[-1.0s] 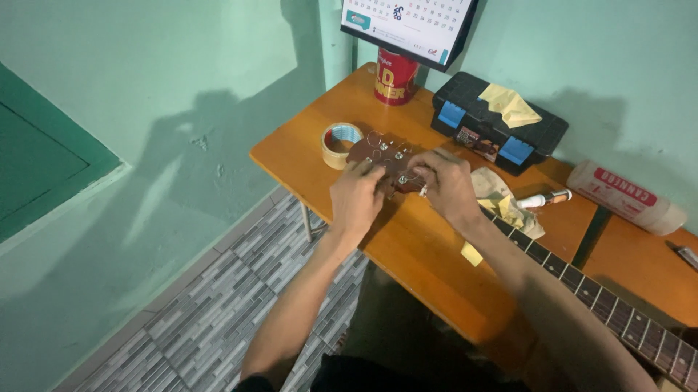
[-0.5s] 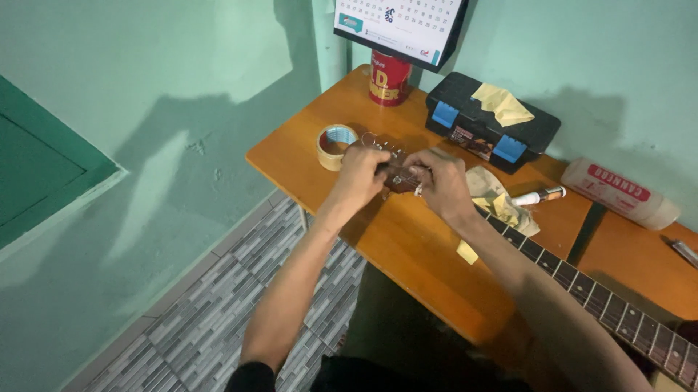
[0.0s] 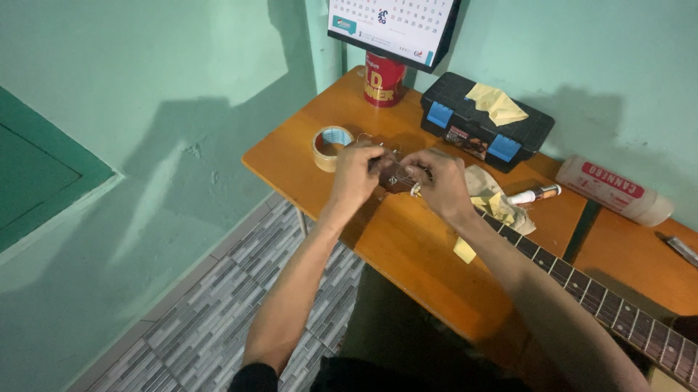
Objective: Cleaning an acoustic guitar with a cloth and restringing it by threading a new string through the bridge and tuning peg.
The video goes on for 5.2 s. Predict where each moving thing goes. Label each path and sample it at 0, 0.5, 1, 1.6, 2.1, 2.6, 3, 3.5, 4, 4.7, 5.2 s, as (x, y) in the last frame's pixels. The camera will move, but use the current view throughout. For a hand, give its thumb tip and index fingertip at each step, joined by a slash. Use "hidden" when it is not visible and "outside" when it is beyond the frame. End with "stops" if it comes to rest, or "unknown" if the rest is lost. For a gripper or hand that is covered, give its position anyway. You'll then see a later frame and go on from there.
left hand: (392, 165)/(395, 161) (391, 173)/(391, 167) (390, 164)/(393, 156) (394, 173)/(395, 165) (385, 171)/(393, 162) (392, 170)/(393, 168) (391, 174)/(396, 172) (389, 171)/(390, 168) (387, 172)/(391, 172) (387, 172)/(387, 170) (517, 255)/(521, 229)
right hand: (403, 168)/(402, 167) (403, 168)/(400, 164) (403, 170)/(398, 163) (398, 180)/(400, 168) (400, 179)/(405, 179) (407, 184)/(410, 182) (399, 176)/(397, 163) (399, 174)/(394, 162) (395, 172)/(395, 157) (441, 197)/(443, 164) (624, 345)/(625, 293)

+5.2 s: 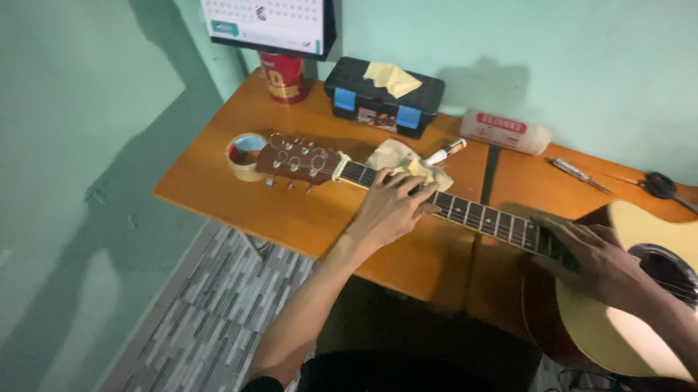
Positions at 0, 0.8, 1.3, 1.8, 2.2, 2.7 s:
acoustic guitar: (518, 231) (489, 218) (507, 213) (554, 222) (619, 246) (564, 235)
crumpled beige cloth with yellow scraps: (410, 167) (398, 159) (410, 48) (404, 73) stops
left hand: (437, 208)/(435, 184) (406, 211)/(403, 178) (370, 178)/(363, 170) (370, 177)/(366, 173) (363, 165)/(357, 172) (398, 166)/(396, 168)
right hand: (538, 258)/(529, 215) (410, 175)/(413, 170) (425, 68)/(422, 52) (484, 161)/(473, 123) (628, 287)/(628, 240) (593, 256)/(592, 217)

